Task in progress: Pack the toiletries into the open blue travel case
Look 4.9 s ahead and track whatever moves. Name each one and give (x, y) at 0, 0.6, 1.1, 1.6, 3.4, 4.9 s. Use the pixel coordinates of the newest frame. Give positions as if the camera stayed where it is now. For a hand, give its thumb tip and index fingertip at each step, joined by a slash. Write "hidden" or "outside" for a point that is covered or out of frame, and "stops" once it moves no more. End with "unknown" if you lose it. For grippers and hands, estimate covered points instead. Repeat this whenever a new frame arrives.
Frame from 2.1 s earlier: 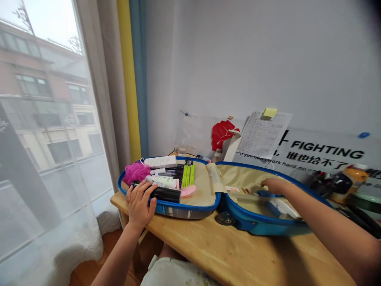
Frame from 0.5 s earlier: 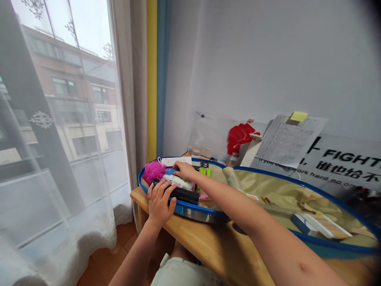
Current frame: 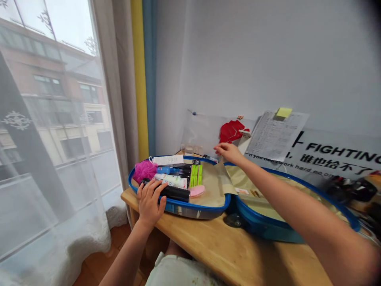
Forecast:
small flat white packet: (242, 191) (237, 190) (238, 167) (198, 177) (198, 185) (198, 185)
small orange-brown clip: (255, 193) (255, 193) (255, 193) hidden (251, 194) (198, 183)
right hand: (214, 148)/(212, 150) (239, 190)/(240, 189) (241, 172)/(240, 170) (201, 171)/(202, 177) (246, 189)/(248, 189) (199, 186)/(199, 184)

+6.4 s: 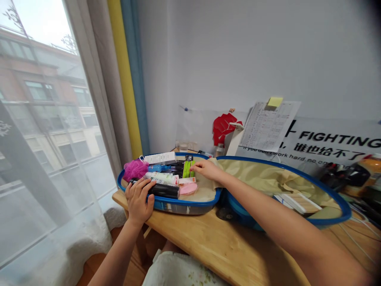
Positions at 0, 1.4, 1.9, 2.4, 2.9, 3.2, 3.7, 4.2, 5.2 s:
small orange-brown clip: (192, 168) (186, 175) (193, 163) (187, 179) (189, 180) (194, 181) stops
cotton swab pack: (302, 203) (302, 203) (302, 203) (302, 203) (302, 203) (302, 203) hidden hidden (182, 169)
right hand: (191, 168)/(191, 173) (190, 178)/(183, 175) (193, 168)/(189, 164) (189, 180)/(183, 181) (184, 182)/(186, 181) (200, 156)/(199, 158) unknown

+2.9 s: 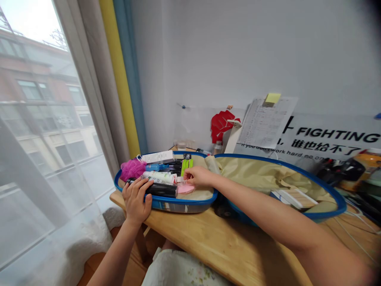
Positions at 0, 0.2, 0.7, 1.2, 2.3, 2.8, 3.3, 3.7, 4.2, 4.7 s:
cotton swab pack: (299, 198) (299, 198) hidden hidden (181, 167) stops
white and blue box: (279, 196) (279, 196) (279, 196) (279, 196) hidden hidden (282, 200) (242, 160) (181, 173) (178, 175)
right hand: (182, 180)/(185, 179) (197, 154)/(197, 156) unknown

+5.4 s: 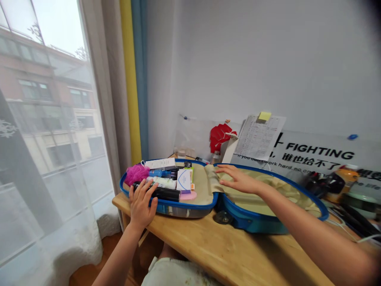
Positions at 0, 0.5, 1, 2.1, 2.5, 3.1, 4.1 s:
blue travel case: (218, 199) (219, 198) (211, 198) (194, 192) (198, 192) stops
white and blue box: (184, 180) (184, 180) (184, 180) (172, 172) (171, 168) (195, 155) (279, 220)
left hand: (154, 196)/(157, 184) (197, 206)/(197, 203) (183, 200)/(184, 199) (169, 172)/(166, 168) (174, 172)/(164, 167) (194, 162)/(190, 150) (275, 235)/(268, 219)
right hand: (219, 182)/(215, 174) (275, 222)/(270, 219) (267, 227)/(264, 229) (258, 221)/(247, 209) (293, 232)/(282, 217) (292, 231)/(281, 218) (294, 233)/(286, 215)

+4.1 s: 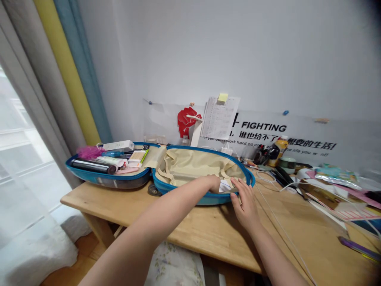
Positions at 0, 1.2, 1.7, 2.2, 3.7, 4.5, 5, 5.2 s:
long white box: (118, 146) (118, 146) (126, 143) (133, 133) (199, 180) (191, 180) stops

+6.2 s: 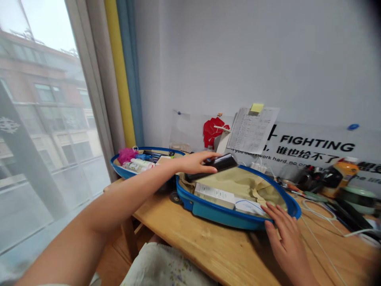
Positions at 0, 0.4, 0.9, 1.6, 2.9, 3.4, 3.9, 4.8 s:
black cylindrical bottle: (214, 166) (220, 195) (221, 201) (212, 200) stops
white and green tube: (141, 164) (141, 164) (141, 164) (141, 164) (148, 164) (148, 158) (203, 153) (210, 182)
left hand: (214, 171)/(220, 156) (222, 202)/(226, 188) (219, 208)/(224, 197) (220, 203)/(223, 196) (147, 167)/(147, 165) (145, 161)/(148, 156) (196, 158)/(198, 150) (206, 185)/(210, 182)

